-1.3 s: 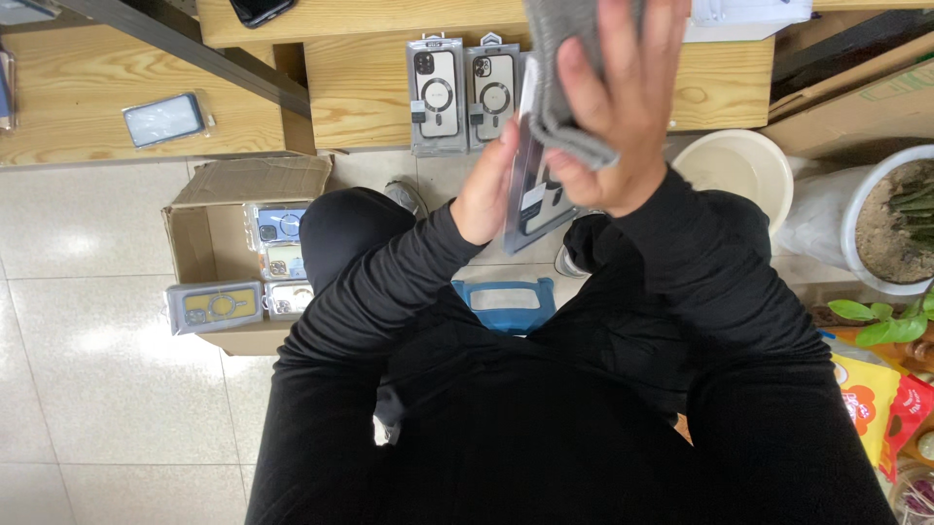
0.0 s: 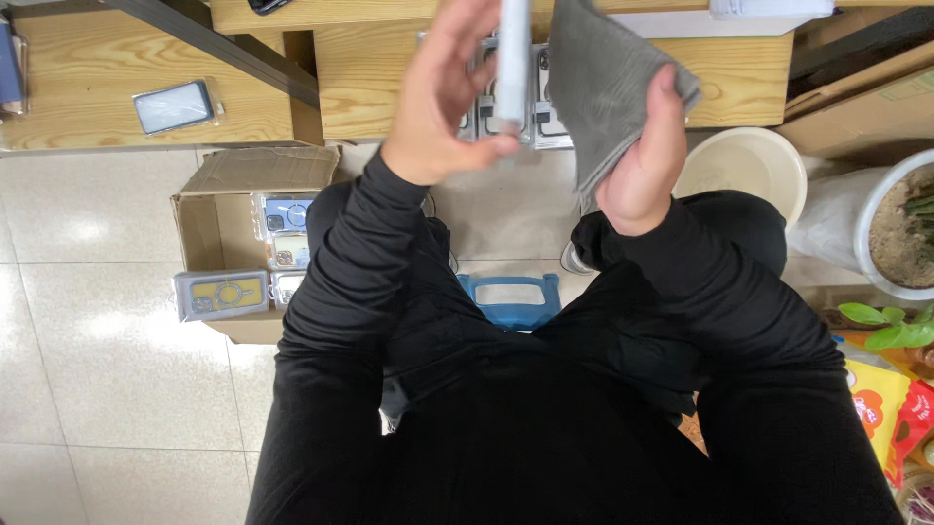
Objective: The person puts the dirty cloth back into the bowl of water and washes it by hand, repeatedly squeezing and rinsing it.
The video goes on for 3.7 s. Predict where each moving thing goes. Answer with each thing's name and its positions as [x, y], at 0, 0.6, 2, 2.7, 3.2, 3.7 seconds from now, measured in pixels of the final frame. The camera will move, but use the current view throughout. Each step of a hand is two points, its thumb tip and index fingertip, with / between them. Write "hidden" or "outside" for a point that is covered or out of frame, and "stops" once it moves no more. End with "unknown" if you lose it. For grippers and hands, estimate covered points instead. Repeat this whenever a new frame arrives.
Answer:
grey cloth: [606, 88] [603, 119] [637, 88] [644, 83] [611, 101] [630, 66]
phone case in clear and white retail box: [512, 66] [531, 74] [566, 144] [566, 135] [520, 64] [510, 97]
left hand: [518, 146]/[491, 8] [552, 122]/[527, 20] [571, 206]/[590, 94] [569, 192]/[582, 71] [552, 119]/[508, 18] [548, 147]/[559, 44]
right hand: [670, 81]/[605, 41] [626, 136]/[595, 105] [686, 99]/[606, 41] [676, 97]/[629, 23] [667, 100]/[650, 65] [639, 105]/[641, 54]

